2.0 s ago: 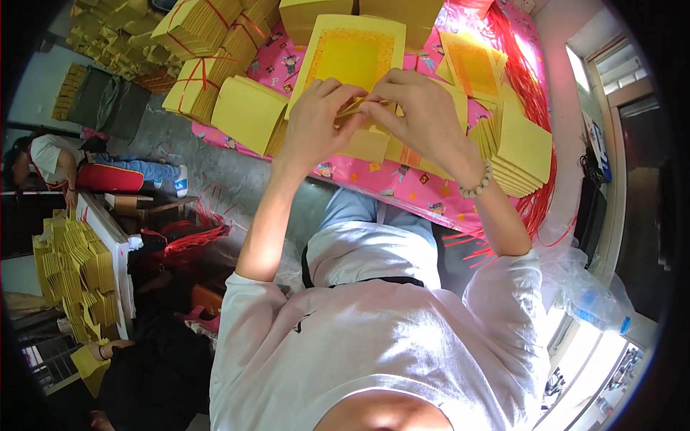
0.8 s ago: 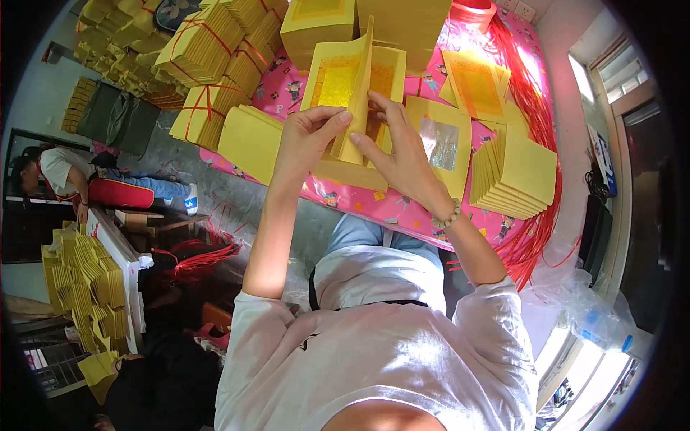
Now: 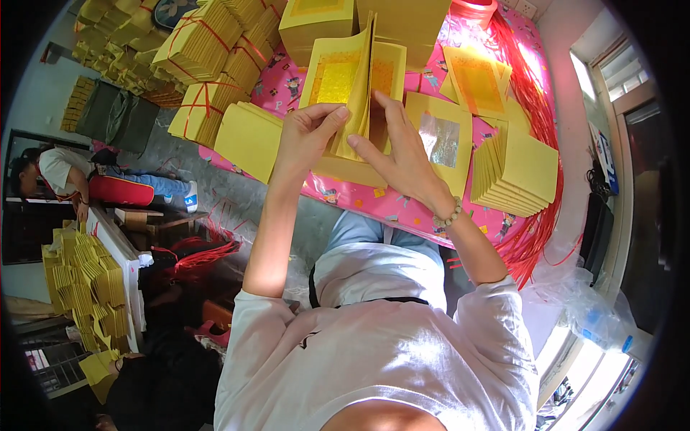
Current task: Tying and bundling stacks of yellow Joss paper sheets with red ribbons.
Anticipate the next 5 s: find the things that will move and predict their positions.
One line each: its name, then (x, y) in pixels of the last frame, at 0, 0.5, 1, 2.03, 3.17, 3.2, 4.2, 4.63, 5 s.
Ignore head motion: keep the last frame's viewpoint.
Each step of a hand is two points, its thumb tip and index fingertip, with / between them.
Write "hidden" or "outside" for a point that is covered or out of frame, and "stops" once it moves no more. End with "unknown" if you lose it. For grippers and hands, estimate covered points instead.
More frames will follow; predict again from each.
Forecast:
thin batch of yellow joss paper with gold foil: (345, 84) (345, 84) (345, 84) (346, 84) (342, 83) (342, 83) (350, 92) (346, 67) (343, 43)

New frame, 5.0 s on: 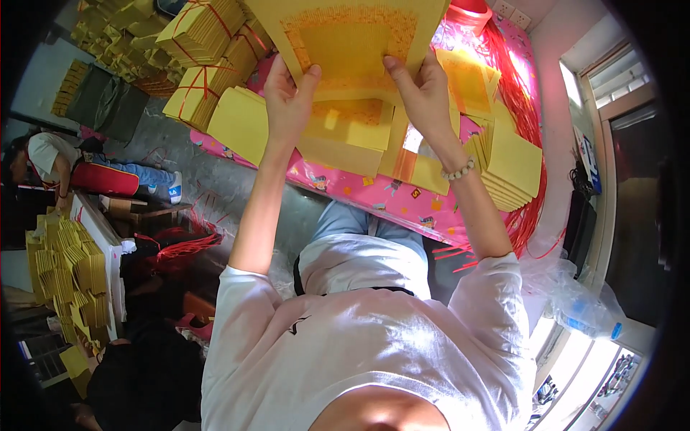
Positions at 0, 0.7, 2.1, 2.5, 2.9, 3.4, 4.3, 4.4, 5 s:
thin batch of yellow joss paper with gold foil: (347, 34) (350, 87) (373, 70) (371, 81) (370, 85) (369, 80) (380, 76) stops
left hand: (319, 67)/(309, 46) (325, 84)/(326, 67) (358, 91)/(352, 59) (354, 98)/(348, 69) (358, 98)/(350, 71) (357, 90)/(351, 69) (370, 57)/(372, 56) (371, 60)/(373, 56) (374, 67)/(374, 53)
right hand: (390, 60)/(390, 43) (438, 98)/(433, 67) (401, 76)/(415, 25) (381, 98)/(387, 64) (377, 104)/(382, 78) (378, 96)/(379, 73) (395, 59)/(391, 59) (395, 59)/(389, 60) (395, 68)/(395, 61)

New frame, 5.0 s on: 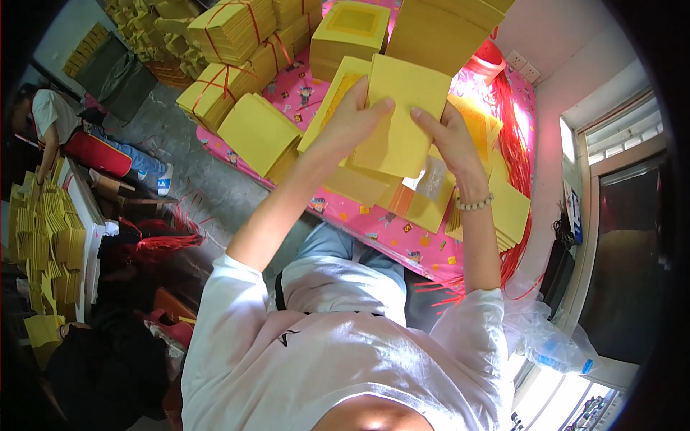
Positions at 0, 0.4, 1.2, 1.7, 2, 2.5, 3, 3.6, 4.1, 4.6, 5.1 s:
thin batch of yellow joss paper with gold foil: (400, 115) (407, 127) (411, 127) (400, 133) (397, 147) (383, 172) (364, 165) (356, 165) (362, 192) (280, 144) (260, 132)
left hand: (395, 104)/(396, 90) (392, 119)/(390, 97) (396, 117)/(392, 96) (391, 114)/(393, 98) (383, 127)/(382, 105) (371, 154)/(373, 129) (349, 145)/(349, 122) (335, 149)/(334, 124) (343, 179)/(340, 145) (252, 142)/(253, 125) (244, 131)/(243, 128)
right hand: (414, 108)/(413, 101) (420, 112)/(436, 90) (429, 94)/(437, 70) (419, 112)/(412, 109) (425, 125)/(414, 121) (408, 171)/(399, 174) (385, 185)/(379, 182) (382, 199)/(380, 197) (400, 155)/(394, 162) (285, 113)/(300, 114) (258, 107)/(276, 105)

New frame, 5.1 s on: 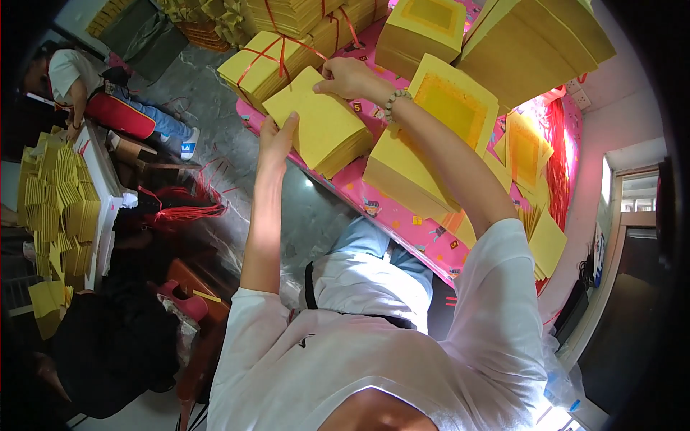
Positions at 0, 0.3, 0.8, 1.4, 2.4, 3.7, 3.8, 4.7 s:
thin batch of yellow joss paper with gold foil: (313, 116) (317, 119) (321, 119) (321, 120) (283, 147) (491, 189) (492, 193) (540, 213)
stack of folded yellow joss paper: (321, 129) (321, 129) (325, 128) (324, 129) (294, 157) (514, 236) (513, 239) (543, 231)
left hand: (295, 113)/(292, 108) (301, 113)/(297, 109) (305, 142)/(279, 140) (323, 148)/(298, 152) (268, 158)/(279, 145) (464, 183)/(488, 183) (467, 187)/(488, 187) (537, 222)/(534, 204)
right hand: (315, 88)/(334, 89) (323, 96)/(339, 86) (330, 101)/(337, 94) (326, 105)/(334, 99) (277, 109)/(311, 128) (536, 254)/(510, 241) (535, 259)/(510, 247) (575, 242)/(547, 218)

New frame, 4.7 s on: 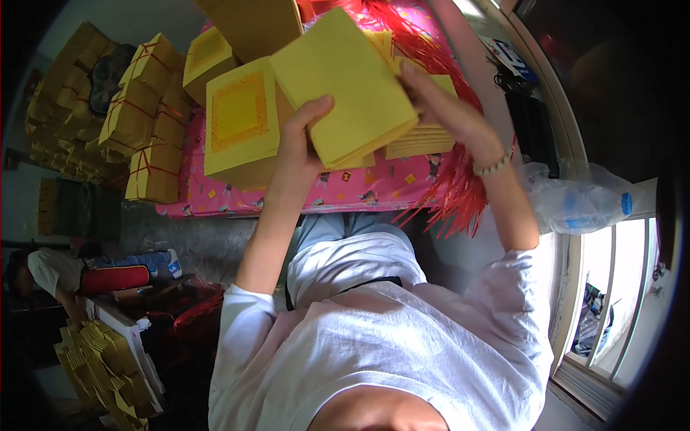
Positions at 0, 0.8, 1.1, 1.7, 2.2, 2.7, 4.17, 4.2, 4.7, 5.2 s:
thin batch of yellow joss paper with gold foil: (343, 86) (439, 42) (429, 57) (417, 94) (414, 94) (413, 91) (347, 95) (347, 96) (338, 103) (343, 98)
stack of folded yellow joss paper: (347, 95) (427, 58) (421, 66) (412, 101) (411, 101) (412, 99) (344, 106) (345, 107) (339, 117) (346, 109)
stack of folded yellow joss paper: (423, 131) (423, 131) (423, 131) (423, 131) (423, 131) (423, 131) (361, 155) stops
left hand: (327, 97)/(338, 87) (424, 130)/(397, 94) (433, 172)/(427, 129) (425, 181)/(425, 150) (420, 184)/(421, 150) (414, 166)/(408, 156) (304, 117)/(324, 122) (305, 117)/(325, 122) (315, 107)/(307, 102) (300, 110)/(322, 101)
right hand: (398, 66)/(378, 81) (452, 35)/(436, 41) (444, 50)/(423, 55) (423, 91)/(417, 91) (417, 97)/(416, 93) (416, 92)/(415, 89) (356, 84)/(359, 103) (356, 86)/(359, 104) (346, 85)/(343, 99) (378, 81)/(357, 87)

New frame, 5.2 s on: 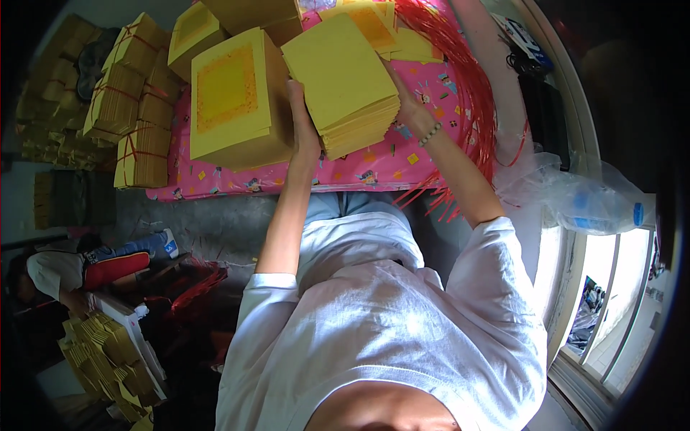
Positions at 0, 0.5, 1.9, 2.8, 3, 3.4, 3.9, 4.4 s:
red ribbon strand: hidden hidden hidden hidden hidden (437, 11) (376, 16) (351, 0)
left hand: (290, 84)/(315, 73) (294, 82)/(320, 73) (275, 84)/(278, 59) (290, 115)/(280, 90) (302, 117)/(295, 92) (327, 92)/(334, 72) (272, 3)/outside outside
right hand: (378, 52)/(354, 58) (371, 56)/(353, 59) (374, 40)/(350, 37) (449, 54)/(455, 55) (442, 51)/(449, 51) (436, 16)/(439, 20) (438, 27)/(438, 34) (370, 4)/(358, 17)

